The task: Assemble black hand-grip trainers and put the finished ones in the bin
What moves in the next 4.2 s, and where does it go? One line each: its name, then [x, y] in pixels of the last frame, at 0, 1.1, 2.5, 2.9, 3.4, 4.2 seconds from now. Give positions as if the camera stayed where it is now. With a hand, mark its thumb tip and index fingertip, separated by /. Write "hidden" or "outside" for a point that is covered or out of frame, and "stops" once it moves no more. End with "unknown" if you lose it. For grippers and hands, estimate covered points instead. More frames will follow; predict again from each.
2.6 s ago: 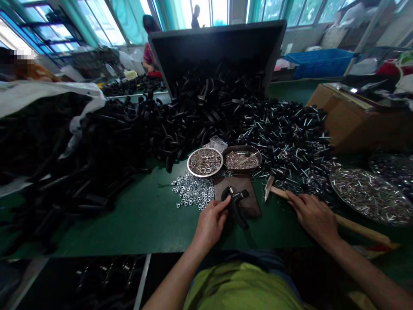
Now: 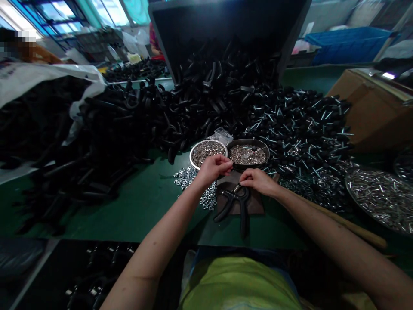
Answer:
wooden-handled hammer: [323, 212] [322, 209] [283, 222] [285, 217] [296, 199] [314, 205]
black hand-grip trainer: [237, 204] [241, 203] [238, 209] [238, 208] [146, 208] [136, 212]
left hand: [234, 164]/[231, 165] [240, 198]/[237, 198] [230, 209]/[227, 207] [229, 208]/[227, 206] [150, 210]/[148, 208] [183, 150]/[182, 153]
right hand: [240, 184]/[240, 184] [299, 201]/[301, 199] [273, 212]/[259, 194] [270, 214]/[259, 197] [297, 207]/[293, 190] [296, 202]/[293, 191]

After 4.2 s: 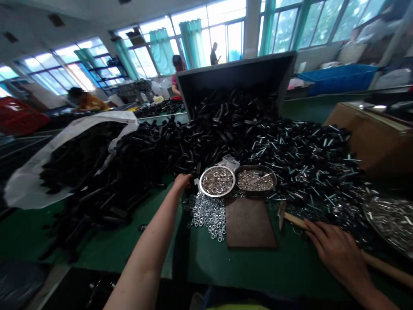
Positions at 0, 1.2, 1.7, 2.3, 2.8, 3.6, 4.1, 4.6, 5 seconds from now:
wooden-handled hammer: [332, 239] [339, 247] stops
black hand-grip trainer main handle: [192, 182] [209, 232] [212, 242] [235, 252] [249, 250] [238, 263] [241, 260] [244, 263] [232, 248]
small steel spring: hidden [282, 214] [248, 242] [258, 233] [259, 235] [238, 233] [240, 229] [246, 232] [230, 220]
left hand: [194, 176]/[193, 179] [210, 230]/[212, 231] [232, 239]/[230, 235] [251, 245]/[247, 250] [267, 255]/[262, 251] [232, 230]/[248, 251] [241, 233]/[249, 251] [246, 237]/[251, 254] [228, 222]/[233, 235]
right hand: [311, 235]/[306, 222] [279, 215]/[279, 210] [246, 247]/[245, 242] [253, 234]/[252, 226] [254, 239]/[250, 233] [268, 210]/[268, 213] [251, 249]/[241, 237] [259, 243]/[251, 236] [312, 187]/[302, 184]

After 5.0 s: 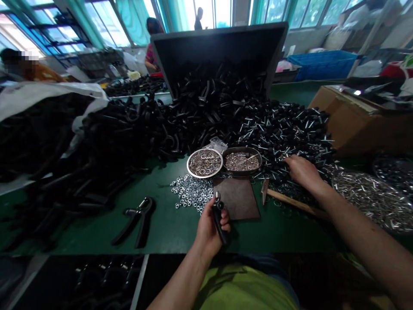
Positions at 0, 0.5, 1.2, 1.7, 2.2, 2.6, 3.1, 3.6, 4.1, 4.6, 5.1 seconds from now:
black hand-grip trainer main handle: [219, 220] [221, 220] [217, 221] [217, 222] [216, 223] [216, 222] [217, 220] [220, 209] [230, 206] stops
small steel spring: [217, 197] [220, 195] [212, 199] [210, 199] [208, 200] [209, 200] [211, 200] [224, 187] [236, 195] stops
adjustment screw with black knob: [286, 160] [232, 207] [230, 212] [229, 220] [224, 214] [226, 215] [225, 214] [228, 208] [232, 210] stops
left hand: [216, 199]/[220, 210] [218, 200]/[225, 203] [216, 204]/[220, 215] unknown
right hand: [292, 164]/[284, 162] [240, 211]/[232, 207] [231, 212]/[229, 206] [227, 224]/[223, 216] [229, 217]/[222, 208] [228, 212]/[222, 206] [228, 216]/[223, 211] [230, 202]/[226, 204] [210, 163]/[210, 165] [210, 159]/[208, 160] [236, 193]/[236, 194]

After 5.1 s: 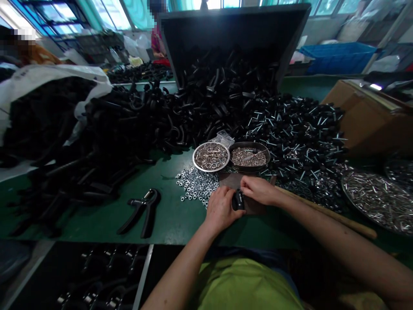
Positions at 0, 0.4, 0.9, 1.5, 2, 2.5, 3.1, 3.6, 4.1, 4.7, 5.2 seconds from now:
wooden-handled hammer: [319, 209] [319, 209] [319, 209] [319, 209] [319, 209] [319, 209] [325, 211] [325, 213] [297, 189] [314, 207] [323, 204]
black hand-grip trainer main handle: [237, 201] [237, 202] [239, 203] [237, 199] [231, 203] [234, 205] [238, 202] [239, 200] [239, 200] [236, 194] [249, 206]
small steel spring: [245, 190] [245, 190] [245, 190] [245, 189] [232, 183] [239, 184] [247, 192] [247, 191] [247, 190] [244, 183] hidden
adjustment screw with black knob: [240, 205] [240, 205] [241, 206] [241, 202] [223, 188] [231, 193] [242, 207] [242, 205] [242, 205] [244, 198] hidden
left hand: [243, 212]/[237, 194] [243, 212]/[237, 193] [244, 212]/[242, 191] [246, 206]/[239, 188] [221, 184]/[231, 190] [230, 188]/[237, 191] [245, 213]/[240, 194] [246, 213]/[238, 195] [246, 212]/[238, 195] [252, 203]/[235, 189] [141, 173]/[137, 170]
right hand: [243, 189]/[243, 189] [238, 194]/[238, 192] [256, 159]/[257, 160] [262, 153]/[261, 154] [253, 180]/[253, 179] [242, 194]/[243, 191] [272, 194]/[272, 192] [290, 190]/[285, 184] [278, 193]/[268, 179] [276, 198]/[273, 186] unknown

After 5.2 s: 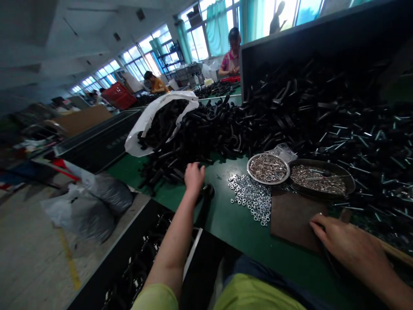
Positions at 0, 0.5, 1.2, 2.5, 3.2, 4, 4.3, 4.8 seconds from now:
black hand-grip trainer main handle: [311, 237] [329, 260] [317, 266] [313, 272] [304, 250] stops
black hooked grip handle: hidden [186, 172] [289, 225] [290, 239] [281, 230] [281, 230] [280, 232] [284, 229]
small steel spring: hidden hidden [316, 220] [307, 236] [300, 219] stops
adjustment screw with black knob: hidden hidden [345, 252] hidden [319, 240] stops
left hand: [207, 169]/[205, 166] [193, 171]/[194, 169] [335, 259]/[305, 231] [316, 266]/[303, 219] [261, 168]/[260, 165] [264, 175]/[261, 176] [290, 216]/[288, 217] [295, 221]/[294, 223]

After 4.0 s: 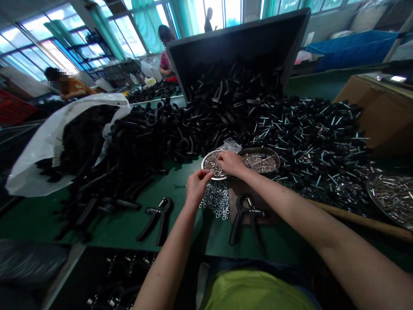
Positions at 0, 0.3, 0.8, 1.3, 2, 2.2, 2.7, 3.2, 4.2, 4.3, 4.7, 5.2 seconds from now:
wooden-handled hammer: [345, 216] [345, 216] [345, 216] [345, 216] [320, 218] [311, 219] [304, 221] [317, 232] [348, 237] [336, 227] [305, 207] [305, 207]
black hand-grip trainer main handle: [255, 228] [255, 228] [255, 228] [255, 228] [254, 229] [255, 229] [254, 228] [255, 227] [242, 211] [232, 207] [238, 208] [240, 214]
black hooked grip handle: [237, 220] [237, 221] [240, 216] [240, 209] [240, 208] [240, 207] [240, 209] [240, 208] [242, 225] [250, 219] [258, 216] [259, 218]
left hand: [214, 173]/[213, 175] [240, 204]/[239, 205] [245, 207]/[245, 209] [246, 214]/[249, 212] [239, 222]/[248, 207] [239, 222]/[247, 207] [238, 221]/[240, 208] [238, 222]/[240, 208] [246, 216]/[246, 204] [251, 216]/[250, 206] [251, 213]/[250, 202] [260, 170]/[258, 168]
right hand: [219, 161]/[219, 162] [242, 178]/[239, 178] [250, 193]/[244, 192] [268, 194]/[264, 190] [286, 198]/[276, 193] [275, 204]/[267, 199] [275, 205]/[266, 198] [291, 212]/[284, 211] [300, 217]/[297, 206] [295, 206]/[292, 199] [267, 163]/[268, 164] [266, 166]/[266, 166]

